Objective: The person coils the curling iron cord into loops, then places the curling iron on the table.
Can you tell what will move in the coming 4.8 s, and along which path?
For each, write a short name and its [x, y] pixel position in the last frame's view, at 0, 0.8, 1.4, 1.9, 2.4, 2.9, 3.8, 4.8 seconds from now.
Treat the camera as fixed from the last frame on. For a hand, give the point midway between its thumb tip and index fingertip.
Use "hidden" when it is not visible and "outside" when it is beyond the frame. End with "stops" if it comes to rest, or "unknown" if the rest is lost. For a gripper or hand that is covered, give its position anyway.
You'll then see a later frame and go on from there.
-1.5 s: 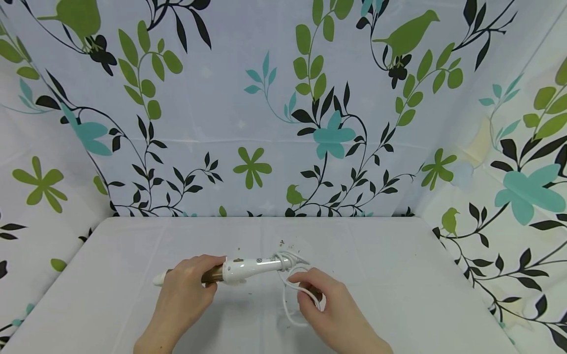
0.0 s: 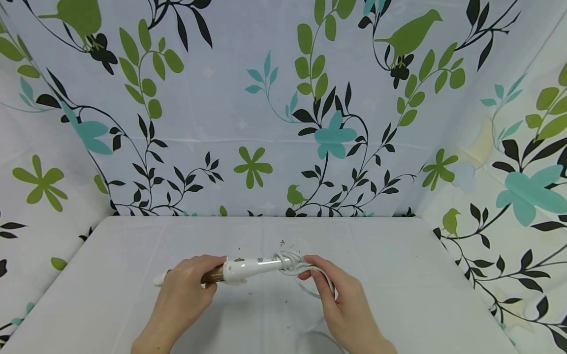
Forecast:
white and gold curling iron with cord: [237, 269] [247, 279] [253, 287] [258, 296] [263, 301] [261, 295] [243, 272] [237, 266]
left hand: [215, 271] [224, 277] [229, 283] [236, 290] [243, 293] [241, 287] [225, 272] [218, 269]
right hand: [302, 266] [313, 262] [311, 265] [307, 270] unknown

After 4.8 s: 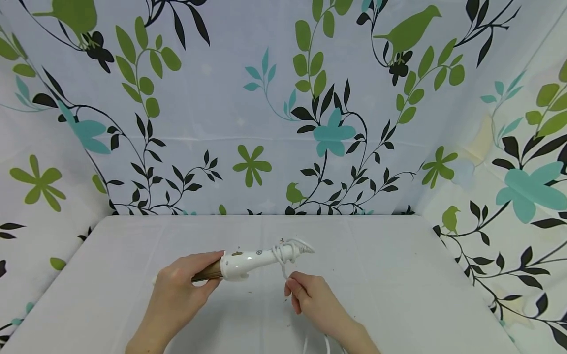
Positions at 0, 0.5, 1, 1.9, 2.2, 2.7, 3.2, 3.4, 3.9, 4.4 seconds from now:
white and gold curling iron with cord: [236, 265] [237, 262] [237, 265] [237, 268] [235, 268] [235, 268] [239, 271] [240, 272] [243, 276] [243, 278]
right hand: [282, 288] [265, 297] [260, 314] [264, 316] [265, 315] [272, 302] [283, 287] [288, 281] [294, 271] [306, 263]

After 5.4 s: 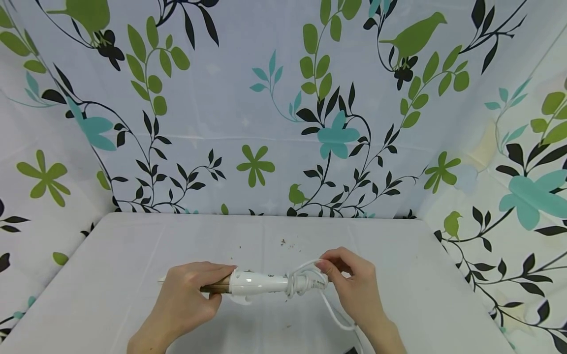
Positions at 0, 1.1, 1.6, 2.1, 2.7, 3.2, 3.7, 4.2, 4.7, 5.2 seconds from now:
white and gold curling iron with cord: [244, 283] [246, 284] [247, 279] [250, 275] [252, 276] [245, 271] [241, 269] [237, 268] [232, 265] [231, 264]
left hand: [222, 278] [225, 279] [227, 276] [229, 274] [232, 274] [225, 270] [221, 270] [217, 269] [211, 267] [210, 266]
right hand: [315, 263] [294, 276] [293, 284] [282, 287] [274, 294] [272, 295] [265, 298] [263, 302] [267, 305] [267, 321]

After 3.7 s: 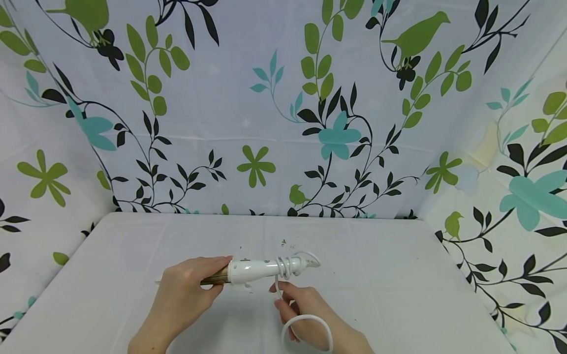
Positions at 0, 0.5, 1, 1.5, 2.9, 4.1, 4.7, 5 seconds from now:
white and gold curling iron with cord: [242, 270] [238, 269] [233, 267] [232, 266] [240, 269] [247, 276] [250, 279] [252, 281]
left hand: [222, 271] [218, 270] [212, 268] [211, 267] [219, 270] [225, 274] [228, 275] [230, 276]
right hand: [266, 299] [264, 303] [268, 306] [268, 323] [267, 322] [298, 287] [306, 272] [305, 260]

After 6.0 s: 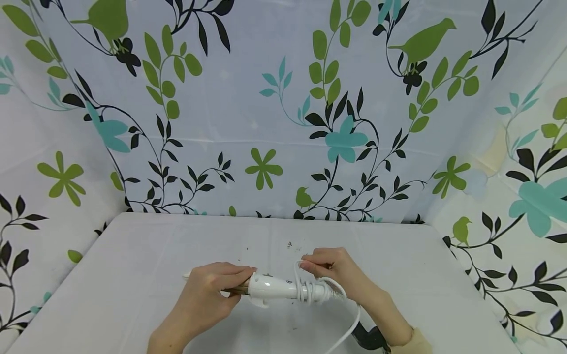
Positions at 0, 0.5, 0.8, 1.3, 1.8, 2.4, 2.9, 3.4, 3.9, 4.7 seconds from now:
white and gold curling iron with cord: [262, 286] [260, 282] [263, 280] [262, 279] [260, 276] [256, 273] stops
right hand: [301, 269] [293, 271] [298, 285] [298, 297] [291, 295] [286, 303] [285, 319] [283, 333] [278, 342] [297, 323]

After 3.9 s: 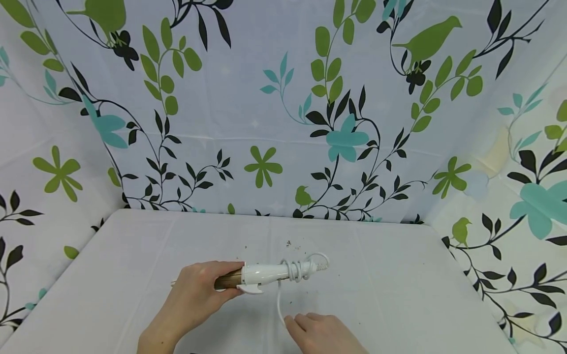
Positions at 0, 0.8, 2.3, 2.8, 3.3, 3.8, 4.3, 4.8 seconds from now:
white and gold curling iron with cord: [254, 274] [253, 276] [258, 281] stops
right hand: [276, 342] [296, 324] [293, 286] [301, 255] [301, 252] [298, 257] [288, 273] [285, 281]

